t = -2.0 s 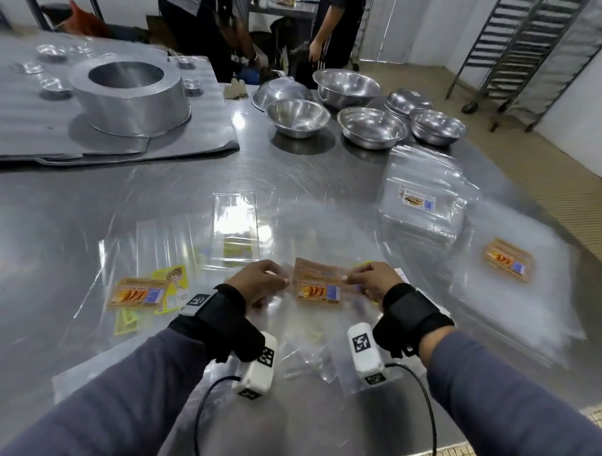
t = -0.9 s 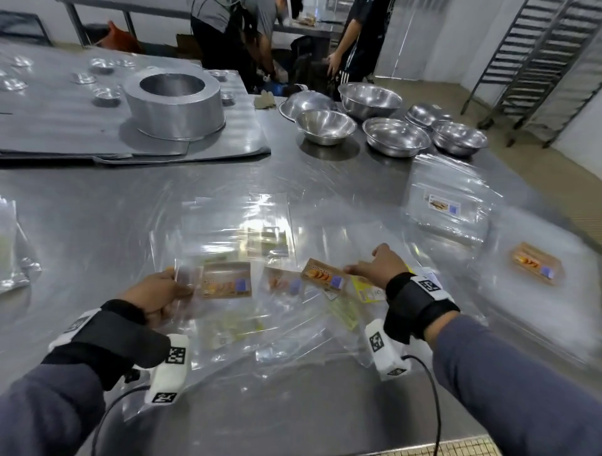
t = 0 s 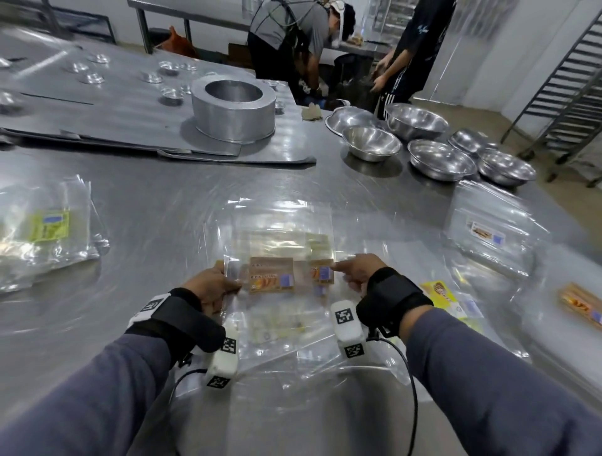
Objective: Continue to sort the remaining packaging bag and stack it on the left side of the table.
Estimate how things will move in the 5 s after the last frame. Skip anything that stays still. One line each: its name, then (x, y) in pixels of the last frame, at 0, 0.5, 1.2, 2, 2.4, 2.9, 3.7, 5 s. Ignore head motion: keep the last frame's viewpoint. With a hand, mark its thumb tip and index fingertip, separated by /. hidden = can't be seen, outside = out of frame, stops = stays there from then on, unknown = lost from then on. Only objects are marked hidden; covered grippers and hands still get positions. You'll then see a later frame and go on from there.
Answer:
clear bags with orange labels: (272, 275) (285, 268) (429, 248) (595, 309) (597, 310) (596, 311) (596, 311) hidden
clear bag with orange label: (321, 273) (352, 271) (430, 241) (598, 305) (600, 305) (600, 305) (600, 305) hidden
clear bag with orange label: hidden hidden hidden hidden hidden (422, 292) (405, 278) (597, 292)
left hand: (238, 285)/(237, 277) (251, 274)/(258, 261) (403, 244)/(400, 240) (560, 298)/(542, 289) (556, 299)/(537, 277) (428, 292)/(416, 271) (387, 300)/(364, 275) (573, 292)/(553, 265)
right hand: (331, 268)/(340, 265) (380, 262)/(375, 250) (463, 247)/(468, 237) outside (598, 325)/outside (481, 310)/(485, 291) (413, 289)/(430, 273) outside

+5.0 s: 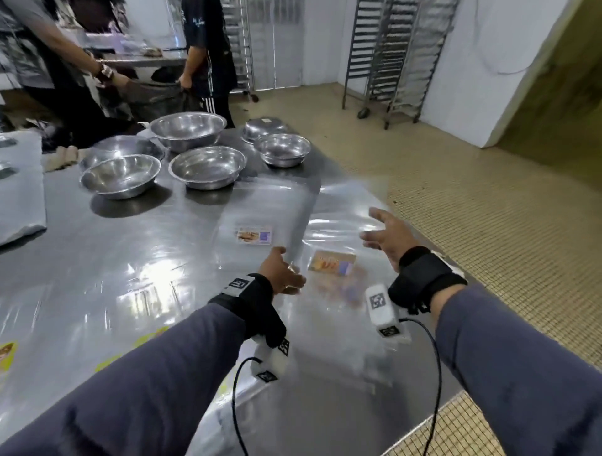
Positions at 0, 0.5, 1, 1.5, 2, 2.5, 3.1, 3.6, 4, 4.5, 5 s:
clear bag with orange label: (332, 263) (339, 280) (339, 280) (339, 280) (339, 280) (339, 280) (339, 280) hidden hidden hidden hidden
clear bag with orange label: outside outside outside outside outside outside (115, 376) (295, 290) (326, 274) (334, 270) (334, 270)
left hand: (304, 278)/(292, 253) (308, 294)/(293, 269) (127, 392)/(137, 364) outside outside outside (39, 427)/(53, 374) (160, 378)/(131, 328) (165, 382)/(135, 329) (135, 377)/(102, 337) (102, 424)/(83, 388)
right hand: (362, 237)/(368, 211) (356, 269)/(377, 243) (217, 371)/(230, 328) outside/(50, 425) outside outside (31, 345)/(63, 355) (304, 281)/(296, 249) (345, 280)/(355, 257) (272, 295)/(280, 272) (163, 392)/(202, 333)

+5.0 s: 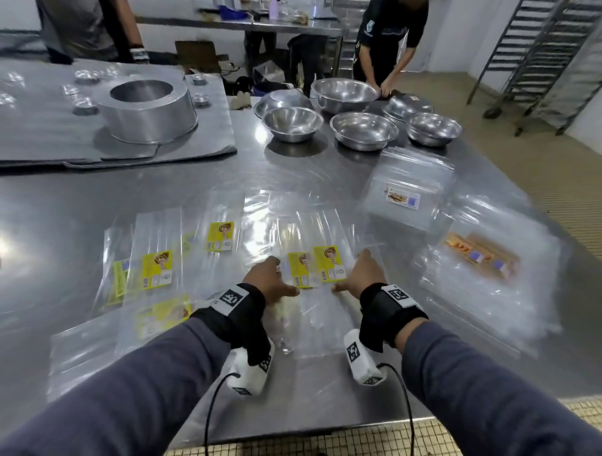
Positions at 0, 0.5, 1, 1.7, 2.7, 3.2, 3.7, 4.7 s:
long clear bag with yellow cartoon label: (329, 264) (310, 245) (265, 220) (266, 253) (281, 229) (272, 226) (132, 210) outside
long clear bag with yellow cartoon label: (300, 269) (281, 245) (216, 237) hidden (207, 235) (203, 233) (33, 233) outside
long clear bag with yellow cartoon label: (157, 269) (157, 269) (157, 269) (157, 269) (211, 236) (206, 234) (52, 227) outside
long clear bag with yellow cartoon label: (220, 236) (220, 236) (220, 236) (220, 236) (272, 236) (270, 228) (122, 225) outside
left hand: (297, 291)/(279, 265) (276, 262)/(276, 256) (210, 253)/(210, 244) (149, 295)/(121, 285) (206, 257)/(192, 254) (191, 257)/(184, 250) (50, 267)/(38, 245) outside
right hand: (330, 289)/(359, 259) (309, 270)/(320, 246) (265, 239)/(264, 233) (270, 270)/(283, 261) (290, 244)/(302, 240) (282, 243)/(285, 231) (158, 233)/(153, 212) outside

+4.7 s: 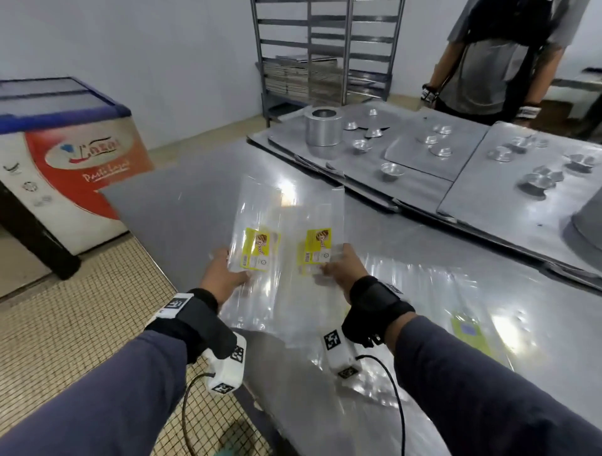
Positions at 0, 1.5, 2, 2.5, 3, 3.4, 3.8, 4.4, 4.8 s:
long clear bag with yellow cartoon label: (318, 246) (291, 239) stops
long clear bag with yellow cartoon label: (309, 255) (288, 250) hidden hidden hidden hidden hidden hidden hidden
left hand: (249, 278)/(241, 258) (368, 325)/(360, 288) outside/(551, 400) outside outside outside outside outside outside
right hand: (325, 268)/(330, 253) (412, 340)/(431, 310) outside outside outside outside outside outside outside

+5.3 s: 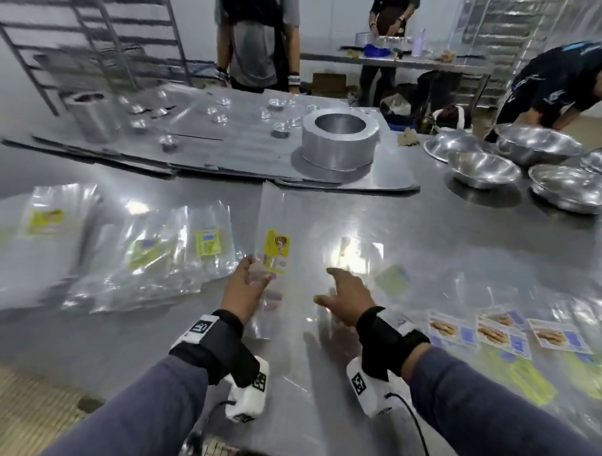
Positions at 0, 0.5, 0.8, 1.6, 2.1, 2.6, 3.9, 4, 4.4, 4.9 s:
long clear bag with yellow cartoon label: (276, 251) (59, 223) outside outside stops
clear bag with green label: (349, 292) (349, 292) (349, 292) (349, 292) (349, 292) (349, 292) (329, 284) (329, 284) (317, 272) (288, 263)
clear bag with green label: (392, 280) (392, 280) (392, 280) (392, 280) (392, 280) (392, 280) (392, 280) (392, 280) (392, 280) (376, 273)
clear bags with white bread labels: (499, 334) (499, 334) (499, 334) (499, 334) (499, 334) (499, 334) (499, 334) (499, 334) (488, 330) (485, 324)
left hand: (267, 275)/(259, 255) (56, 249)/(42, 228) outside (80, 237)/(67, 219) (252, 264)/(242, 238) (347, 302)/(316, 283) (325, 311)/(319, 287) (326, 309)/(320, 297) (308, 297)/(303, 289) (280, 278)/(274, 268)
right hand: (309, 293)/(323, 265) (164, 272)/(190, 238) (152, 264)/(181, 236) (177, 262)/(203, 234) (292, 284)/(316, 255) (383, 325)/(404, 304) (350, 326)/(339, 308) (350, 326)/(338, 300) (386, 317)/(387, 304) (350, 307)/(349, 290)

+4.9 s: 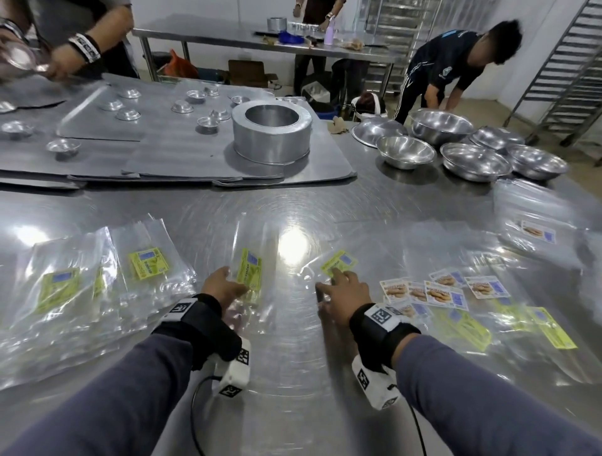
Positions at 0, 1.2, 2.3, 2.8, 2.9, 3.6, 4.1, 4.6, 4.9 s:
clear bag with green label: (249, 272) (219, 264) (150, 269) stops
clear bag with green label: (339, 265) (270, 269) hidden hidden hidden hidden hidden hidden hidden
clear bags with white bread labels: (440, 293) (440, 293) (440, 293) (440, 293) (449, 290) (418, 286) (411, 289) (396, 290) (379, 289)
left hand: (246, 289)/(235, 279) (212, 286)/(200, 261) (138, 280)/(110, 260) (316, 294)/(296, 275) (350, 303)/(334, 300) (386, 305)/(374, 298) (384, 310)/(379, 308) (379, 294)/(372, 305) (355, 304)/(358, 297)
right hand: (322, 304)/(317, 287) (286, 263)/(282, 257) (206, 281)/(221, 250) (358, 306)/(363, 272) (403, 316)/(406, 286) (421, 322)/(428, 288) (404, 325)/(404, 288) (412, 319)/(413, 295) (425, 287)/(442, 275)

